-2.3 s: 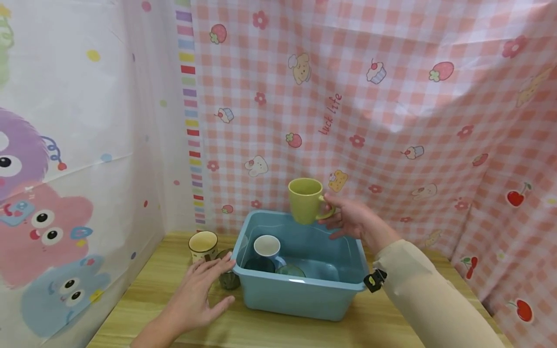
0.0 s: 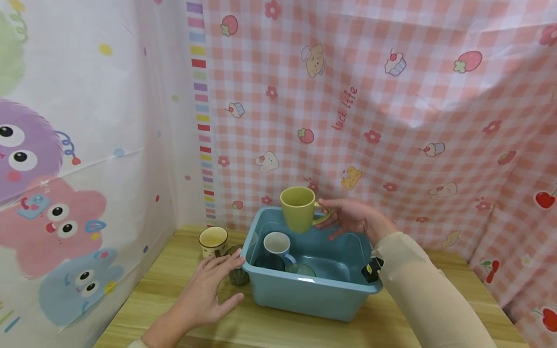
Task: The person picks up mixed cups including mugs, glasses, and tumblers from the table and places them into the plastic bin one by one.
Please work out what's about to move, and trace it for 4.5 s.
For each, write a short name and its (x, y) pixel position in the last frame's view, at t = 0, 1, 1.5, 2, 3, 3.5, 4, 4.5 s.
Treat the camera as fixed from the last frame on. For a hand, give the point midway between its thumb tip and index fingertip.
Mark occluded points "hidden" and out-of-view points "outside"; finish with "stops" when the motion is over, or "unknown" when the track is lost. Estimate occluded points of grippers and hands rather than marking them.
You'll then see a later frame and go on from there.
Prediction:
green mug: (298, 209) (304, 239) (313, 250) (314, 252) (314, 252) (306, 253) stops
right hand: (318, 206) (318, 228) (322, 238) (328, 241) (332, 247) (324, 251) (320, 259) (319, 264)

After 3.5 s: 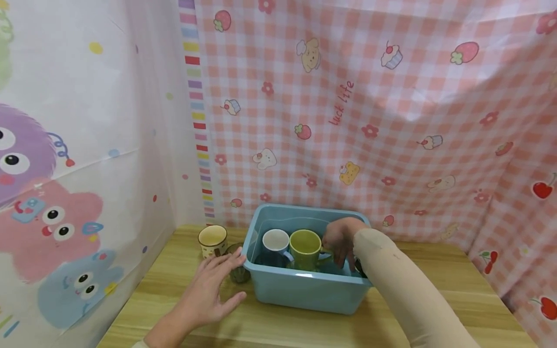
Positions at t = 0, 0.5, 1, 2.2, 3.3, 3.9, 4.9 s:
right hand: (324, 247) (319, 255) (319, 260) (321, 201) (358, 206) (368, 221) (378, 251)

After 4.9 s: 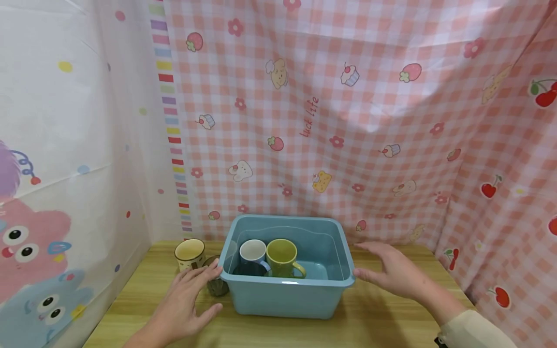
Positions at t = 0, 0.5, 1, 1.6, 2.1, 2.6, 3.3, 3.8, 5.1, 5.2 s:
left hand: (224, 280) (224, 280) (224, 279) (224, 280) (220, 279) (197, 271) (190, 264) stops
right hand: (349, 254) (351, 265) (349, 272) (347, 273) (346, 275) (346, 275) (346, 274) (347, 274) (344, 266) (344, 266)

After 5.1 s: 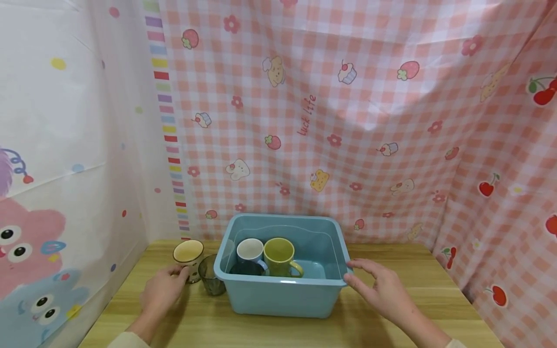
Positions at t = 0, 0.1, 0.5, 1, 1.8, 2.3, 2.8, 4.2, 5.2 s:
cream spotted mug with brown rim: (190, 260) (190, 261) (190, 265) (191, 265) (190, 267) (189, 269) (188, 269) (183, 244) (194, 214)
left hand: (191, 263) (189, 263) (181, 268) (185, 268) (184, 265) (181, 263) (179, 263) (171, 241) (179, 214)

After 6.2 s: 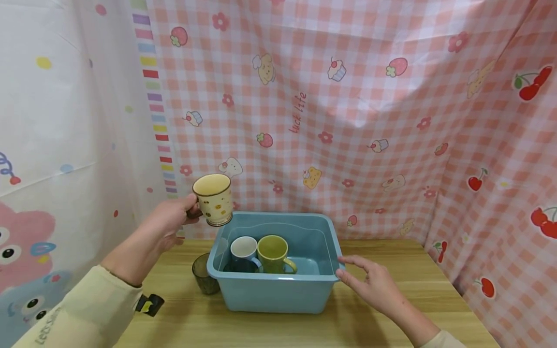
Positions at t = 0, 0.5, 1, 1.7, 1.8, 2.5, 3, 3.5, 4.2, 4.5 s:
cream spotted mug with brown rim: (214, 200) (237, 201) (256, 205) (277, 215) (280, 217) (298, 224) (306, 232) (309, 239) (311, 245) (311, 247)
left hand: (200, 203) (223, 204) (240, 207) (261, 212) (264, 214) (284, 221) (292, 227) (295, 233) (298, 238) (298, 240)

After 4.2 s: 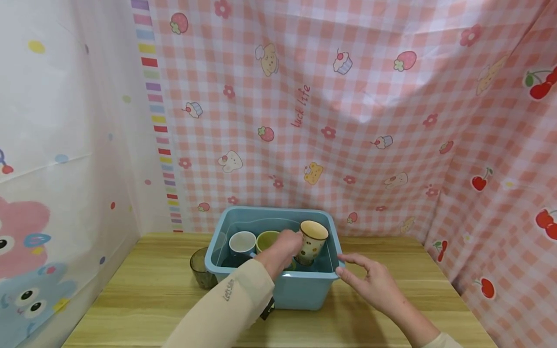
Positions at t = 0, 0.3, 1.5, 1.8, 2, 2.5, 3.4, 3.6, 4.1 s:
cream spotted mug with brown rim: (311, 242) (311, 244) (311, 250) stops

